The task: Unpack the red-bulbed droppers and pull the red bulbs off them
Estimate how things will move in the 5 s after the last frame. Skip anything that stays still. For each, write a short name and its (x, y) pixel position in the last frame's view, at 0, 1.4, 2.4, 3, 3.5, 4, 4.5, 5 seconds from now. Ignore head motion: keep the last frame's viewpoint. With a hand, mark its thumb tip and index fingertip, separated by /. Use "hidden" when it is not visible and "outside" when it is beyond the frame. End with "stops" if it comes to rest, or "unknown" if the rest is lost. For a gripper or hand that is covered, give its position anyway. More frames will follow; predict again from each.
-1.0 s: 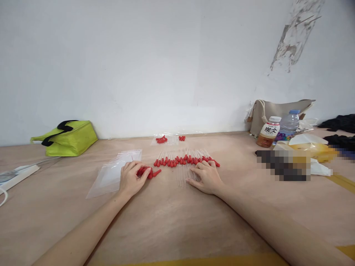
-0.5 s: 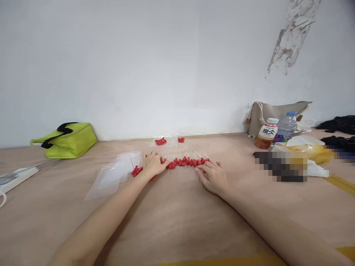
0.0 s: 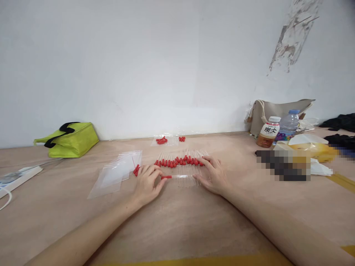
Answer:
red rubber bulb: (166, 177) (159, 188) (131, 170) hidden hidden hidden hidden hidden
clear dropper tube: (182, 177) (191, 180) (194, 170) hidden hidden hidden hidden hidden
red rubber bulb: hidden hidden hidden hidden hidden (172, 181) (168, 185) (170, 193)
clear dropper tube: hidden hidden hidden hidden hidden (185, 174) (180, 184) (180, 193)
left hand: (165, 178)/(163, 178) (157, 189)/(161, 189) (134, 165)/(134, 166) (163, 170)/(163, 170) (199, 164)/(194, 164) (168, 184)/(169, 183) (169, 189)/(172, 180) (169, 194)/(170, 196)
right hand: (196, 174)/(197, 160) (195, 179)/(194, 180) (195, 170)/(193, 170) (191, 177)/(193, 172) (207, 166)/(211, 173) (192, 182)/(190, 167) (182, 185)/(179, 184) (184, 192)/(183, 192)

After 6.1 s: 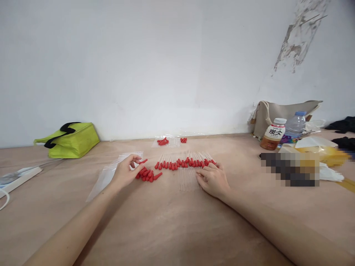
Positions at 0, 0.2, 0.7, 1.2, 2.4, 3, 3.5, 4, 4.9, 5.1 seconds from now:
red rubber bulb: (157, 166) (157, 166) (157, 166) hidden (172, 191) (173, 196) (159, 181) (138, 158) (133, 162) (132, 160)
clear dropper tube: (161, 157) (161, 157) (161, 157) hidden (181, 189) (182, 194) (188, 183) (185, 169) (177, 181) hidden
left hand: (144, 164)/(141, 160) (147, 167)/(144, 166) (149, 164)/(145, 165) unknown
right hand: (199, 174)/(197, 176) (193, 183)/(196, 178) (197, 177)/(197, 175) (204, 170)/(204, 173) (186, 188)/(183, 187) (188, 193)/(186, 193) (195, 185)/(192, 185) (184, 170)/(182, 172) (169, 193)/(176, 181) (168, 196)/(176, 182)

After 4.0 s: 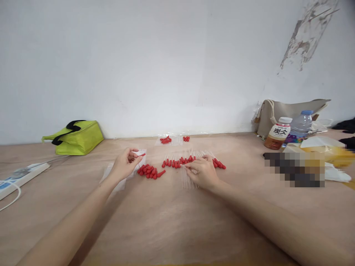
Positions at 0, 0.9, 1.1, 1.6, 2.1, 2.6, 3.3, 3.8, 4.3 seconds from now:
clear dropper tube: (189, 167) (181, 179) hidden hidden hidden hidden hidden hidden hidden
red rubber bulb: (164, 164) (164, 164) (164, 164) (161, 162) (166, 173) (175, 185) (159, 188) (147, 161) (151, 161)
clear dropper tube: (166, 156) (166, 156) (166, 156) (172, 162) (179, 168) (187, 186) (202, 177) (192, 172) (181, 175)
left hand: (141, 156)/(138, 151) (147, 159)/(144, 162) (146, 157)/(144, 159) (164, 166)/(160, 168) (161, 172)/(161, 171) (171, 188)/(173, 185) (162, 186)/(165, 184) (147, 164)/(146, 158) (153, 163)/(152, 162)
right hand: (188, 168)/(186, 169) (172, 190)/(179, 178) (171, 193)/(179, 179) (199, 176)/(201, 179) (202, 180)/(199, 172) (192, 187)/(188, 182) (208, 180)/(204, 181) (191, 170)/(188, 171) (178, 180)/(180, 177)

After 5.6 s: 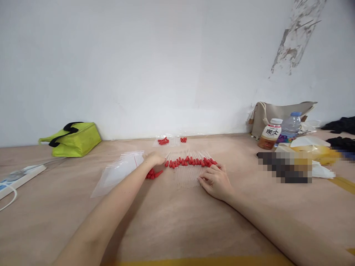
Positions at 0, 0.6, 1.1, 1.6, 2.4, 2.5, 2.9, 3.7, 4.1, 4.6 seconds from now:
red rubber bulb: hidden (172, 183) (177, 187) (177, 192) (153, 164) (147, 162) (151, 161) hidden hidden hidden
clear dropper tube: hidden (186, 182) (184, 187) (185, 191) (198, 167) (198, 168) (196, 174) hidden hidden hidden
red rubber bulb: hidden (165, 164) (165, 164) (165, 164) (165, 164) (165, 164) (165, 164) (165, 164) (165, 171) (165, 180)
clear dropper tube: hidden (168, 156) (168, 156) (168, 156) (168, 156) (168, 156) (168, 156) (168, 156) (173, 164) (180, 175)
left hand: (165, 159)/(160, 162) (170, 185)/(171, 186) (177, 190)/(179, 185) (176, 191)/(175, 194) (151, 168)/(155, 165) (146, 162)/(150, 159) (155, 163)/(152, 161) (163, 161)/(159, 163) (167, 163)/(161, 164) (166, 181)/(164, 181)
right hand: (201, 177)/(202, 180) (194, 186)/(190, 174) (188, 187)/(184, 185) (191, 189)/(187, 190) (202, 169)/(199, 168) (202, 168)/(199, 167) (198, 173)/(197, 174) (201, 175)/(201, 174) (204, 173)/(203, 174) (195, 182)/(194, 164)

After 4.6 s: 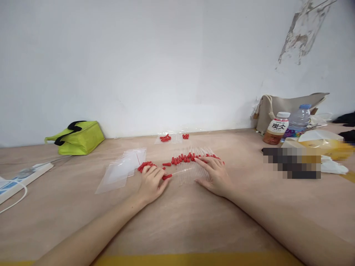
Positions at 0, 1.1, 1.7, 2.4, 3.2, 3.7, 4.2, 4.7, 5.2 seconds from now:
red rubber bulb: (167, 177) (158, 179) (155, 161) (163, 160) hidden hidden hidden hidden hidden
clear dropper tube: (181, 171) (202, 173) (206, 165) (205, 168) hidden hidden hidden hidden hidden
red rubber bulb: hidden hidden hidden hidden hidden (167, 173) (175, 183) (177, 190) (163, 183)
clear dropper tube: hidden hidden hidden hidden hidden (181, 170) (185, 183) (185, 190) (198, 176)
left hand: (168, 177)/(166, 178) (163, 178)/(163, 180) (156, 160)/(160, 163) (169, 165)/(166, 165) unknown
right hand: (197, 178)/(196, 160) (204, 173)/(201, 175) (212, 166)/(208, 166) (208, 166)/(205, 167) (198, 174)/(201, 168) (198, 176)/(198, 160) (186, 184)/(183, 182) (189, 190)/(187, 190) (199, 176)/(197, 177)

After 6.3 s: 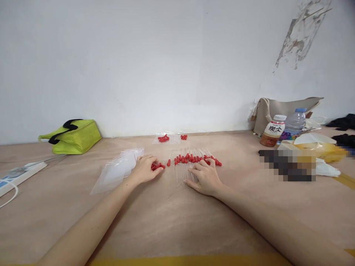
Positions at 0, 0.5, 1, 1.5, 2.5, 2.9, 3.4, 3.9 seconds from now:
red rubber bulb: (169, 163) (168, 163) (164, 167) (174, 182) (164, 179) (145, 152) (149, 160) (145, 158)
clear dropper tube: (170, 154) (172, 159) (175, 164) (185, 183) (197, 171) (198, 165) (192, 170) (193, 174)
left hand: (162, 167)/(158, 167) (170, 160)/(165, 164) (164, 165)/(163, 166) (174, 185)/(175, 181) (163, 180)/(166, 179) (145, 154)/(146, 149) (154, 162)/(151, 161) (153, 158)/(150, 160)
right hand: (186, 180)/(190, 173) (201, 168)/(201, 169) (199, 173)/(197, 161) (186, 185)/(182, 178) (199, 172)/(195, 170) (200, 164)/(198, 165) (193, 171)/(192, 168) (190, 179)/(192, 170)

